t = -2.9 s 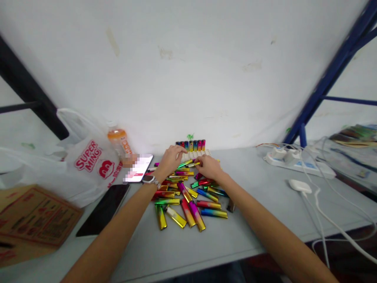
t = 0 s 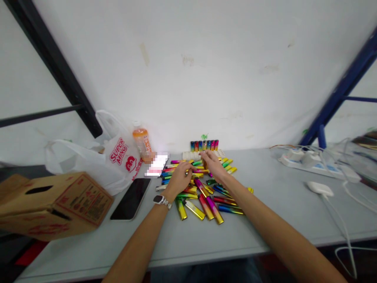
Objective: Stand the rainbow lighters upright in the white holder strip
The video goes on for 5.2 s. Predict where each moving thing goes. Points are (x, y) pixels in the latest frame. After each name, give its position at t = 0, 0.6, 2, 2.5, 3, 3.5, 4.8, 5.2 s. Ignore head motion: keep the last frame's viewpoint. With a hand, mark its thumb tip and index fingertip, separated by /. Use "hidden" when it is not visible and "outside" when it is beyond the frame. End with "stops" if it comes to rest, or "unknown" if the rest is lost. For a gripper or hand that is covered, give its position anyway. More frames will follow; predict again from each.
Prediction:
silver-gold gradient lighter: (204, 160) (189, 149) stops
magenta-gold gradient lighter: hidden hidden (188, 168) (193, 157) (193, 159) (193, 162) (217, 145) (222, 143)
left hand: (191, 170)/(196, 172) (191, 174)/(193, 173) (192, 169)/(192, 170) (199, 156)/(198, 157) unknown
right hand: (201, 152)/(201, 156) (190, 147)/(188, 146) (205, 174)/(204, 171) (199, 166)/(199, 166) (204, 161)/(206, 171) (203, 165)/(203, 174) (203, 169)/(207, 177) (202, 170)/(207, 177)

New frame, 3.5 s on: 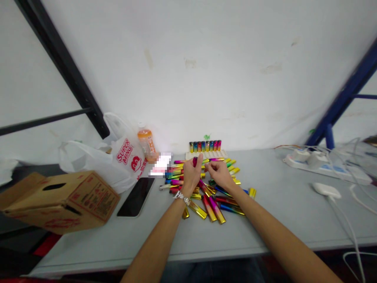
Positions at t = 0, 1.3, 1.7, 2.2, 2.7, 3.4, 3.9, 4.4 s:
magenta-gold gradient lighter: (195, 162) (220, 145) (225, 143) stops
green-gold gradient lighter: hidden hidden hidden hidden hidden (196, 163) (206, 161) (212, 163)
left hand: (203, 154)/(197, 168) (221, 145)/(223, 142) (227, 142)/(227, 142) (225, 140)/(224, 142) (216, 142)/(224, 140) (186, 167)/(192, 168) stops
right hand: (206, 165)/(206, 173) (205, 169)/(209, 177) (204, 170)/(209, 176) (207, 166)/(210, 173) (216, 161)/(216, 167) (199, 168)/(200, 167) (203, 156)/(205, 167) (214, 154)/(210, 166)

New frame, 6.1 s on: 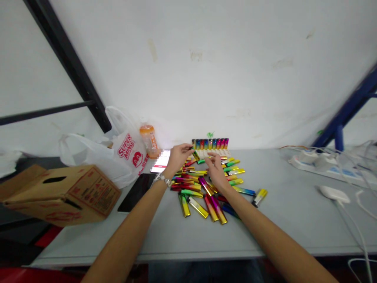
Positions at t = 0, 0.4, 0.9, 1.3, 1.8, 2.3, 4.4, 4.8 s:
green-gold gradient lighter: (196, 156) (191, 145) stops
green-gold gradient lighter: hidden (202, 160) (202, 160) (202, 160) (202, 160) (202, 160) (213, 167) (203, 156)
left hand: (195, 151)/(195, 147) (191, 142)/(194, 140) (192, 142)/(193, 142) (192, 143)/(193, 141) (192, 141)/(192, 140) (184, 146)/(192, 141) (196, 168)/(201, 170) (207, 161)/(208, 158)
right hand: (206, 159)/(207, 155) (207, 158)/(206, 159) (210, 155)/(205, 160) (210, 155)/(206, 160) (210, 154)/(206, 162) (209, 158)/(207, 160) (214, 155)/(214, 167) unknown

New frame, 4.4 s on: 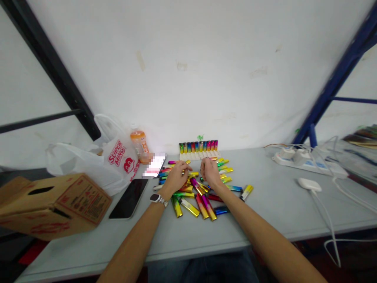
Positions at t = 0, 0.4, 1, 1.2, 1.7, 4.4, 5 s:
green-gold gradient lighter: (203, 167) (193, 159) (182, 149) (185, 150) (183, 150) stops
left hand: (187, 170)/(192, 171) (196, 162)/(198, 160) (188, 144)/(189, 144) (188, 147)/(190, 146) (186, 146)/(189, 147) (198, 160)/(197, 159) (191, 147)/(193, 147)

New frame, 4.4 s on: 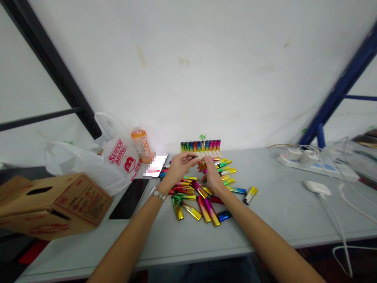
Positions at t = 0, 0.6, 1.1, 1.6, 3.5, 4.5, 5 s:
purple-gold gradient lighter: (207, 170) (207, 170) (207, 170) (204, 168) hidden (195, 147) (196, 147)
left hand: (200, 161)/(200, 159) (193, 146)/(195, 146) (194, 144)/(193, 147) (191, 147)/(194, 145) (195, 166)/(198, 167) (196, 144)/(200, 145) (197, 145)/(200, 145)

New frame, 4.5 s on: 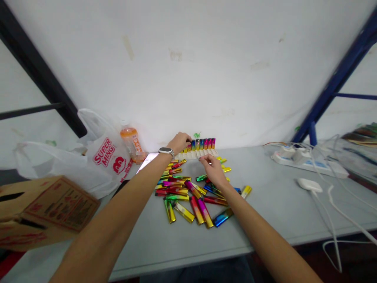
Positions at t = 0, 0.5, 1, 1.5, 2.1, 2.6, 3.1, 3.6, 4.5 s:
crimson-gold gradient lighter: hidden (206, 158) (203, 158) (195, 153) (203, 167) (201, 167) (201, 166) (194, 158) (195, 146)
left hand: (190, 143)/(194, 143) (191, 144)/(194, 144) (186, 146)/(193, 143) (180, 155)/(184, 151) (186, 164)/(192, 164) (188, 166)/(194, 165) (191, 165)/(194, 164) (195, 152)/(194, 152) (198, 144)/(199, 146)
right hand: (202, 158)/(201, 162) (212, 150)/(209, 156) (207, 160)/(205, 157) (194, 156)/(195, 156) (202, 159)/(201, 172) (203, 156)/(200, 172) (202, 156)/(197, 170) (198, 161)/(198, 157) (217, 151)/(215, 152)

